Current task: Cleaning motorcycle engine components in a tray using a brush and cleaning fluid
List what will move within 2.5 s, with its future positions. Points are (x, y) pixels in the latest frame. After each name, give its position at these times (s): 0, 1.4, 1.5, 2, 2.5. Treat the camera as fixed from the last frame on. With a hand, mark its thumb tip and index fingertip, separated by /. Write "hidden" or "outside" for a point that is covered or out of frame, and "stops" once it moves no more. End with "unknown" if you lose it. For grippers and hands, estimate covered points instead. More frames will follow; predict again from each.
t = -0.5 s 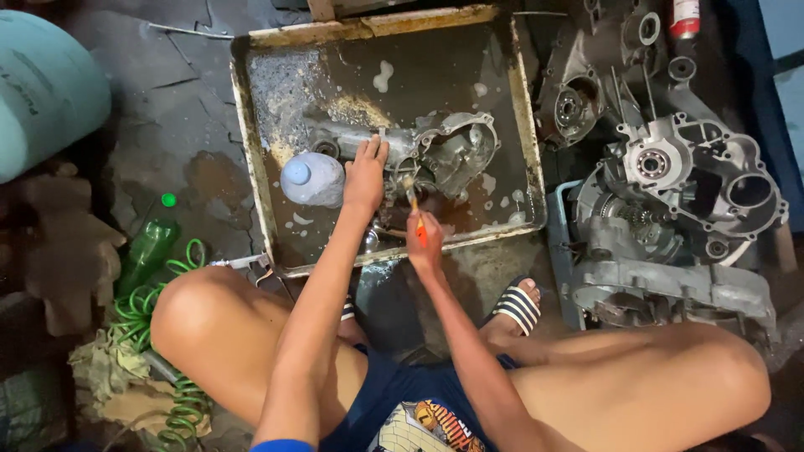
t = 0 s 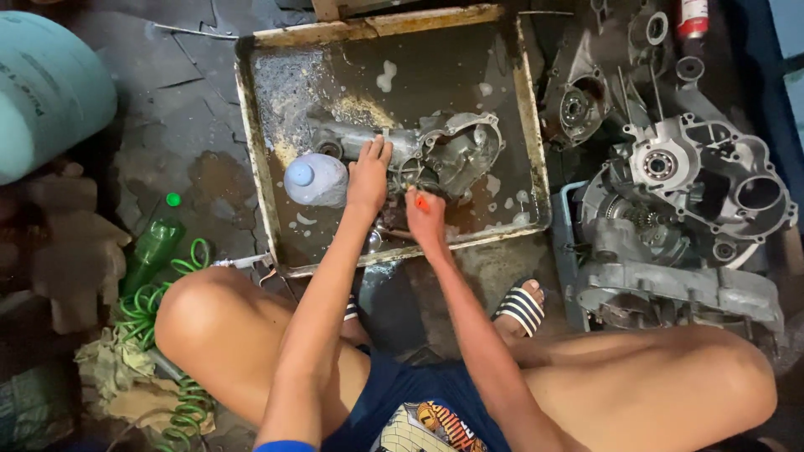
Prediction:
orange-handled brush: (416, 197) (438, 161) (436, 159) (423, 166) (427, 169)
right hand: (409, 190)/(407, 212) (433, 155)/(423, 171) (431, 151)/(419, 168) (412, 166)/(417, 178) (424, 168)/(425, 190)

